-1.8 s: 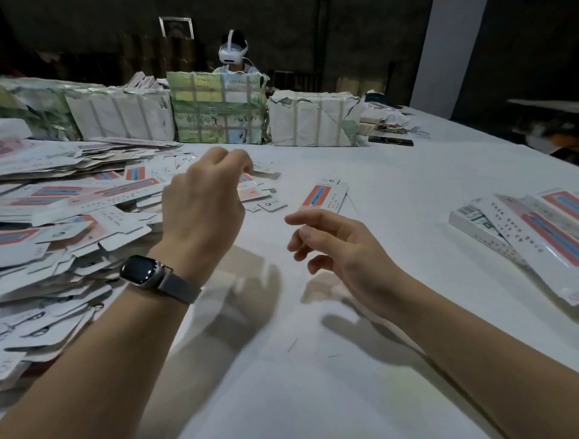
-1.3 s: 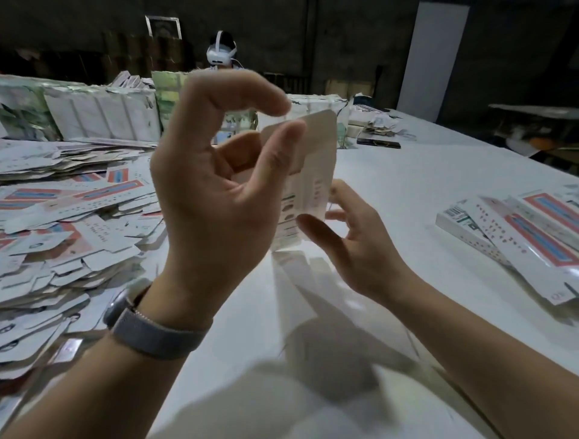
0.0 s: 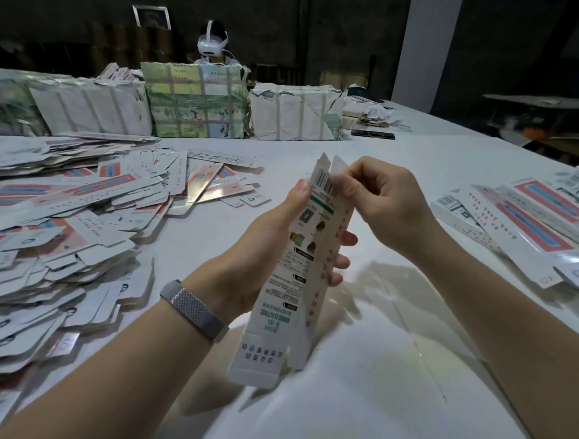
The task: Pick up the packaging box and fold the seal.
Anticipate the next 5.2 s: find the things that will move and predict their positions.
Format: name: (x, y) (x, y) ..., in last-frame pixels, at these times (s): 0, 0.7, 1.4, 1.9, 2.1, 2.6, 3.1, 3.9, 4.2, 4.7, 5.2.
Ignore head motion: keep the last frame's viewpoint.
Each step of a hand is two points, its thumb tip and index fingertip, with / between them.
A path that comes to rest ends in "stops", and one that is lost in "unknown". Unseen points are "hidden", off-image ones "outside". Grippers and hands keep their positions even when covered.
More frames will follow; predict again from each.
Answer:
white and red toothbrush box: (297, 270) (318, 275) (318, 290) (319, 297) (316, 299) (314, 297) (306, 299) (303, 284) (311, 228) (496, 142) (540, 200)
left hand: (313, 184)/(352, 214) (309, 190)/(308, 167) (319, 197)/(305, 161) (328, 201)/(325, 162) (330, 204)/(324, 163) (324, 200)/(331, 169) (326, 204)/(338, 174) (302, 184)/(317, 167) (293, 185)/(283, 119) (325, 213)/(327, 157) (296, 204)/(317, 188)
right hand: (332, 175)/(342, 195) (332, 176)/(324, 162) (344, 180)/(349, 173) (343, 172)/(341, 195) (337, 178)/(335, 185) (352, 171)/(342, 186) (357, 171)/(344, 183) (352, 160)/(312, 170) (335, 172)/(318, 141) (515, 159)/(510, 143) (401, 141)/(390, 139)

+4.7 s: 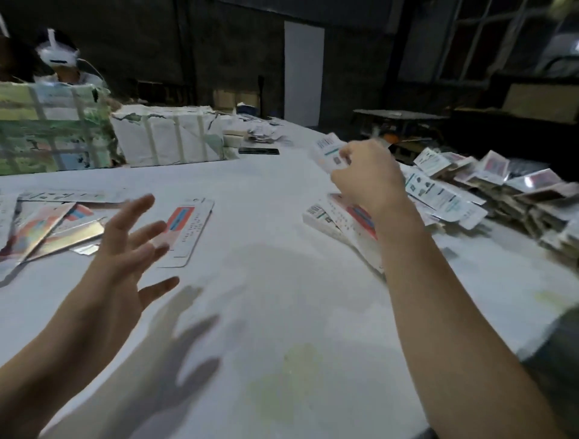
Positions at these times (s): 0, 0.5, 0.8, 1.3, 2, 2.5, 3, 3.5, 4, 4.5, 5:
white and red toothbrush box: (337, 156) (377, 199) stops
white and red toothbrush box: hidden hidden hidden hidden hidden (184, 215) (158, 257) (157, 295) (153, 325) (166, 329) (171, 339)
left hand: (154, 258)/(152, 195) (140, 247)/(162, 224) (99, 264)/(106, 243) outside (24, 252)/(75, 224) (188, 263)/(184, 255) (147, 236)/(137, 204) (138, 231)/(177, 213) (131, 224)/(187, 235) (141, 235)/(186, 226) (159, 236)/(153, 198)
right hand: (345, 171)/(342, 157) (240, 168)/(226, 167) (158, 238)/(134, 245) (114, 303)/(95, 312) (124, 264)/(125, 243) (199, 219)/(187, 211) (165, 242)/(146, 223) (171, 211)/(175, 162) (165, 235)/(174, 222) (169, 222)/(177, 226) (191, 200)/(209, 223)

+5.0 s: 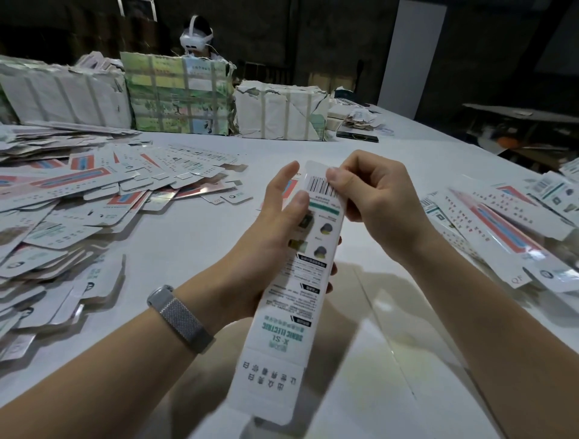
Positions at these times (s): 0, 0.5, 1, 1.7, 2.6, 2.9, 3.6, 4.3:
white and red toothbrush box: (294, 288) (292, 280) (296, 280) (297, 295) (292, 292) (291, 287) (337, 196) (539, 207)
left hand: (306, 193)/(301, 159) (298, 192)/(299, 169) (300, 191)/(302, 165) (311, 203)/(307, 160) (308, 199)/(317, 162) (299, 190)/(306, 162) (293, 179)/(274, 118) (283, 203)/(302, 200)
right hand: (332, 166)/(341, 192) (318, 168)/(316, 162) (319, 175)/(325, 138) (326, 182)/(320, 182) (332, 173)/(312, 176) (329, 167)/(301, 171) (325, 181)/(321, 141) (475, 174)/(464, 156)

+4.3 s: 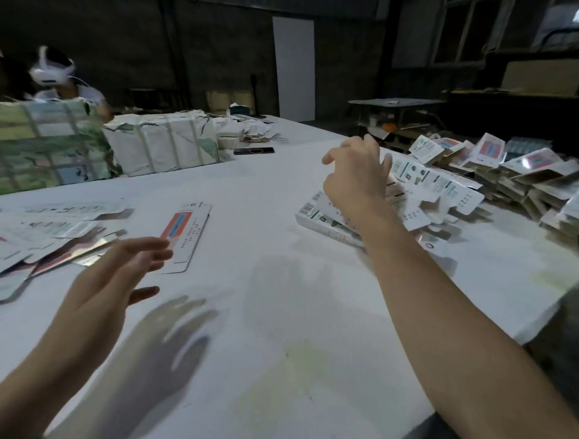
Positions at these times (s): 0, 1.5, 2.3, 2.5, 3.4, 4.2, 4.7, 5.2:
white and red toothbrush box: (182, 235) (176, 252) (182, 324) (167, 319) (187, 333) (172, 363) (162, 374) (137, 396)
left hand: (137, 259)/(167, 246) (149, 286)/(159, 226) unknown
right hand: (335, 175)/(324, 161) (199, 203)/(201, 177) (172, 223)/(188, 228) (179, 216)/(201, 227) (172, 219)/(156, 217) (186, 217)/(191, 235) (192, 225)/(192, 237) (196, 226)/(197, 241)

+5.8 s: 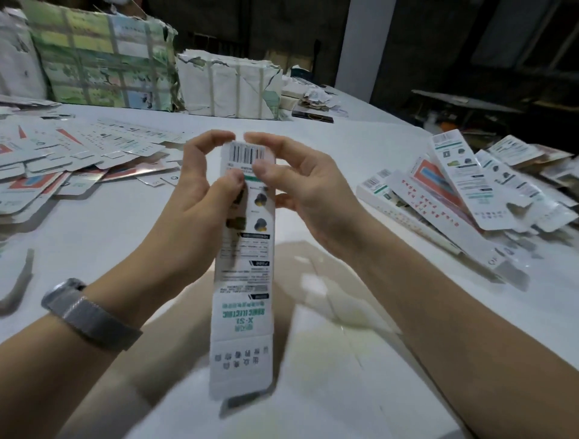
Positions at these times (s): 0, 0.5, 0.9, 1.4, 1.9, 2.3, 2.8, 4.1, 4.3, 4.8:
white and red toothbrush box: (244, 267) (295, 240) (420, 142) (442, 185) stops
white and red toothbrush box: hidden hidden hidden hidden hidden hidden hidden (238, 222) (231, 198) (241, 225)
left hand: (237, 167)/(238, 136) (238, 158)/(219, 123) (226, 163)/(234, 148) (236, 186)/(258, 189) (95, 200)/(84, 167) (52, 220)/(55, 200) (90, 199)/(86, 180) (275, 223)/(275, 232) (246, 212)/(273, 193) (232, 248)/(265, 167)
right hand: (254, 165)/(244, 144) (231, 197)/(256, 126) (404, 155)/(402, 144) (341, 151)/(328, 142) (217, 213)/(197, 202) (214, 217)/(194, 206) (217, 214)/(196, 206) (273, 155)/(317, 84) (273, 151)/(312, 80) (268, 157)/(267, 130)

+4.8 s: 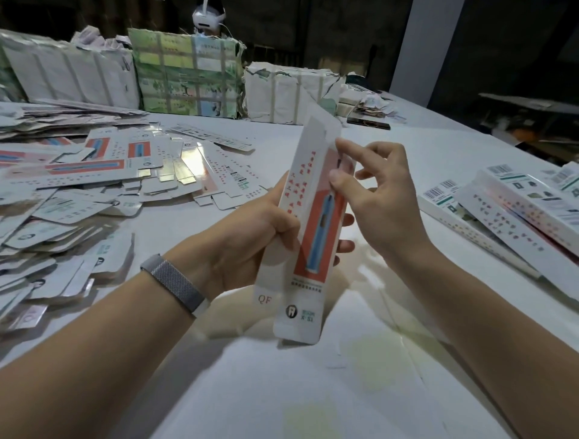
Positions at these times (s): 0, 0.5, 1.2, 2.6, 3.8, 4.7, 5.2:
white and red toothbrush box: (306, 226) (289, 279) (310, 280) (272, 206) (318, 239) (322, 264) (331, 272)
left hand: (298, 247)/(334, 173) (286, 162)/(328, 207) (332, 170)/(335, 196) (273, 132)/(295, 165) (319, 165)/(295, 136) (315, 170)/(320, 146) (313, 173)/(304, 140)
right hand: (336, 164)/(336, 138) (298, 187)/(301, 177) (337, 146)/(343, 162) (267, 239)/(285, 158) (341, 156)/(332, 122) (337, 158)/(329, 158) (338, 160)/(330, 148)

